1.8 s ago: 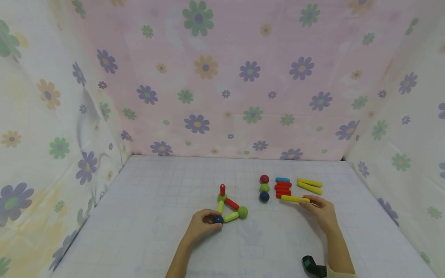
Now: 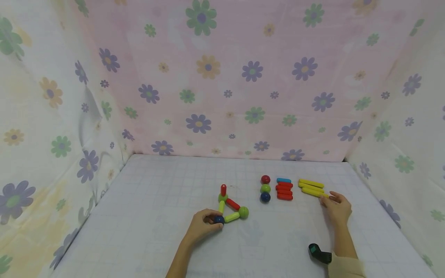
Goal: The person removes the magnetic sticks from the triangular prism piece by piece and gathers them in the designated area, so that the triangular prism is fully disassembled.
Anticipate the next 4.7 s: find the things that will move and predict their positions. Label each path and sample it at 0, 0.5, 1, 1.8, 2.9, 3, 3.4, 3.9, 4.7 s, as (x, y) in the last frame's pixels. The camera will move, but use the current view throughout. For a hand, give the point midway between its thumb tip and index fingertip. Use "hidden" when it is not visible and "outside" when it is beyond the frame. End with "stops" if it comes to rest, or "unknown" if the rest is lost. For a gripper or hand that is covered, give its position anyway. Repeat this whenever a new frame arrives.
short red magnetic stick: (223, 190) (223, 191) (221, 200) (223, 200) (228, 209) (228, 209) (232, 202) (253, 195) (276, 196)
dark blue ball: (218, 221) (220, 221) (231, 232) (240, 230) stops
short lime magnetic stick: (232, 217) (233, 218) (239, 221) stops
short lime magnetic stick: (222, 207) (222, 208) (225, 218) (231, 218) (229, 224) stops
green ball: (243, 212) (244, 212) (246, 211) hidden hidden hidden hidden (240, 204) (240, 204)
green ball: (222, 198) (223, 199) (221, 208) (222, 209) (217, 216) stops
right hand: (332, 195) (314, 190) (270, 189) (221, 197) (229, 209) (230, 209) (237, 202) (259, 196) (284, 196)

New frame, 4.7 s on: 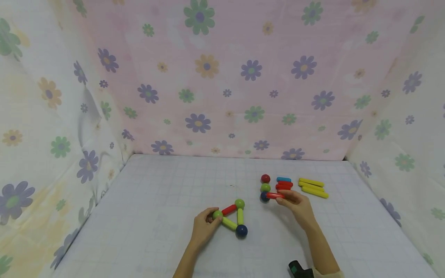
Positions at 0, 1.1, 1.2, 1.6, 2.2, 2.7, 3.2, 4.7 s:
short red magnetic stick: (275, 195) (287, 197) stops
dark blue ball: (241, 231) (241, 231) (241, 231) (241, 231) (241, 231) (241, 231) (243, 229) (244, 216)
short lime magnetic stick: (241, 217) (241, 217) (241, 217) (241, 217) (241, 217) (241, 217) (240, 214) (234, 206)
green ball: (240, 204) (240, 204) (240, 204) (240, 204) (240, 204) (240, 204) (238, 202) (227, 196)
left hand: (224, 214) (224, 214) (224, 214) (224, 214) (224, 214) (224, 215) (225, 215) (235, 218)
right hand: (283, 195) (298, 196) (298, 196) (296, 197) (298, 200) (272, 207) (247, 228) (243, 218)

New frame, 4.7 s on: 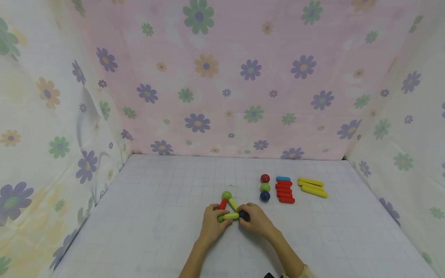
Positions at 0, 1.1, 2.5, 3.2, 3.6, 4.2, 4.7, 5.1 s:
dark blue ball: (244, 215) (250, 216) (262, 204) (269, 204) stops
green ball: (220, 218) (217, 218) (216, 219) (217, 218) (217, 218) (217, 219) (218, 223) (219, 227)
short red magnetic stick: (223, 205) (223, 206) (222, 207) (222, 207) (222, 207) (223, 208) (223, 209) (222, 216)
left hand: (235, 218) (232, 218) (228, 216) (227, 213) (225, 210) (226, 211) (228, 206) (231, 202)
right hand: (243, 218) (247, 219) (264, 205) (256, 205) (247, 208) (240, 205) (235, 209) (235, 210)

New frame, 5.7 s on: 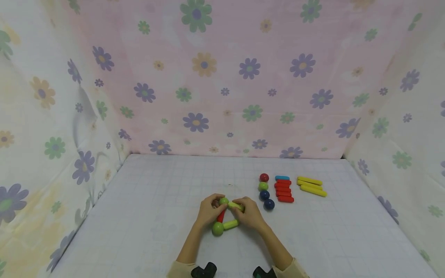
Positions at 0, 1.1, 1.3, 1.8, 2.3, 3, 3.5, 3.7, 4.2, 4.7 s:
short lime magnetic stick: (236, 206) (236, 204) (240, 199) (283, 190) (289, 200) (286, 203) stops
right hand: (237, 206) (239, 204) (243, 199) (289, 190) (298, 200) (295, 203) (294, 203) (293, 205) (294, 201) (272, 197)

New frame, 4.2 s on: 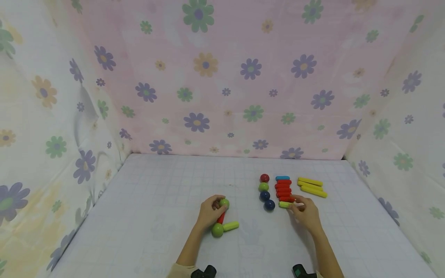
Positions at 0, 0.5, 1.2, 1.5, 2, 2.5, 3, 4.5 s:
short lime magnetic stick: (231, 226) (231, 226) (231, 227) (231, 228) (231, 226) (232, 225) (239, 218) (294, 206)
green ball: (225, 203) (226, 204) (226, 204) (229, 205) (234, 204) (231, 202) stops
green ball: (218, 230) (218, 230) (219, 230) (217, 227) (218, 223) (218, 223) (218, 222) (218, 218)
short red magnetic stick: (221, 217) (221, 217) (221, 217) (223, 216) (226, 213) (224, 212) stops
left hand: (230, 203) (229, 203) (227, 220) (227, 225) (226, 224) (226, 224) (225, 224) (225, 218)
right hand: (295, 201) (273, 198) (239, 221) (234, 231) (230, 230) (232, 228) (238, 220) (295, 206)

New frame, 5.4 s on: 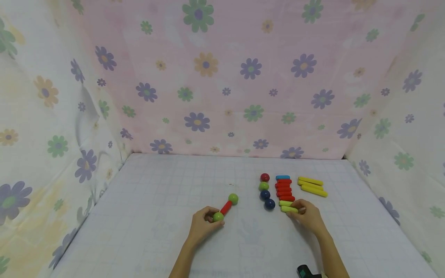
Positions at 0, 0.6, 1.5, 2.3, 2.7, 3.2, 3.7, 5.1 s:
green ball: (233, 198) (235, 201) (240, 209) (243, 209) (239, 200) (236, 182) stops
right hand: (294, 211) (296, 200) (240, 210) (241, 211) (240, 200) (239, 180) (240, 178) (231, 212)

